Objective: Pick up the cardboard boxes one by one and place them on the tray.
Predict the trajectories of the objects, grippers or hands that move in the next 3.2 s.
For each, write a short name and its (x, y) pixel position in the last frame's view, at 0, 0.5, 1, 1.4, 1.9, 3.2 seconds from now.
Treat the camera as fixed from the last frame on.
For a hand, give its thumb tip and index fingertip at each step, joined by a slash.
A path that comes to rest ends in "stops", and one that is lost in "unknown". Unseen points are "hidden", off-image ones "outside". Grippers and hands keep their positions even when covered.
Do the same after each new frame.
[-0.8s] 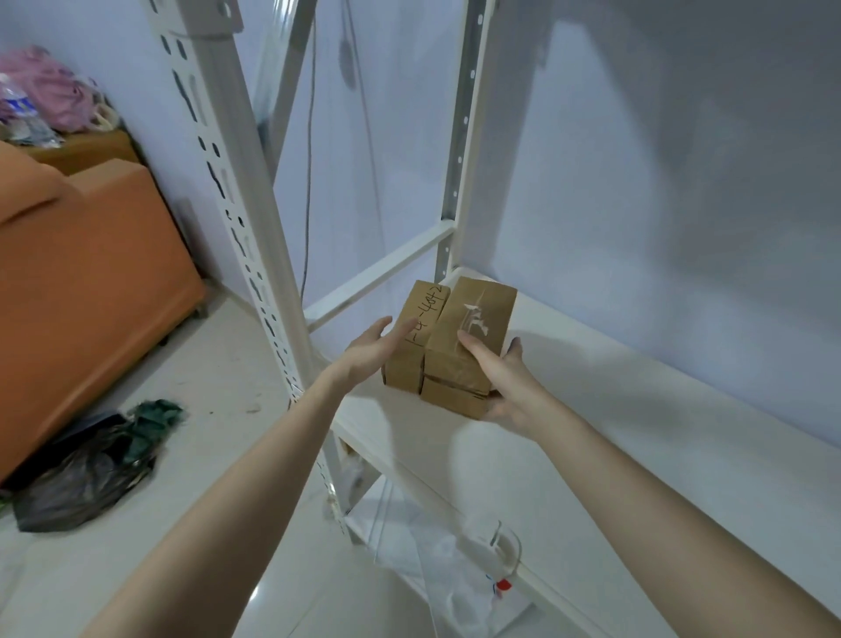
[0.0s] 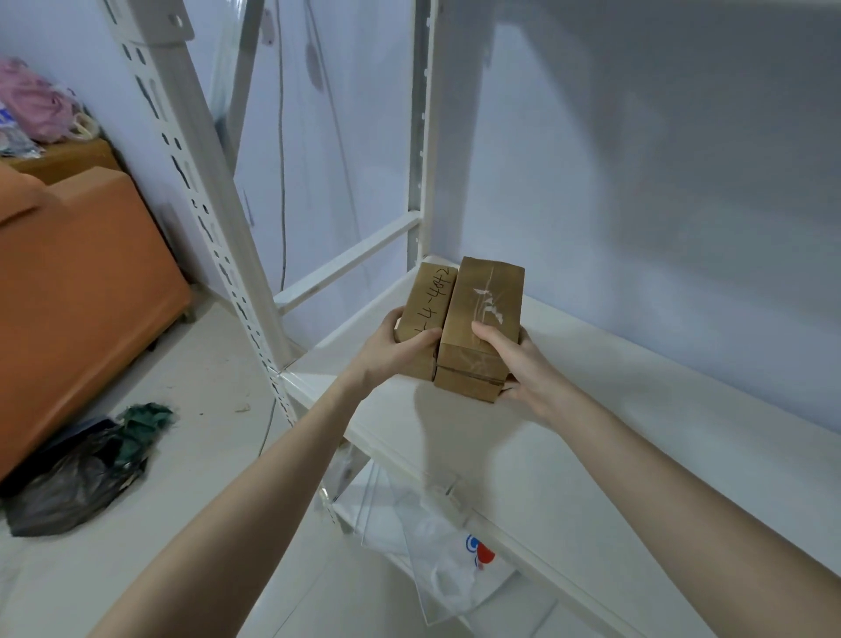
bunch of small brown cardboard boxes: (464, 326) (716, 385) outside outside outside outside
left hand: (441, 331)/(419, 311) (685, 389)/(627, 350) outside outside outside outside
right hand: (471, 322)/(483, 319) (756, 386)/(739, 372) outside outside outside outside

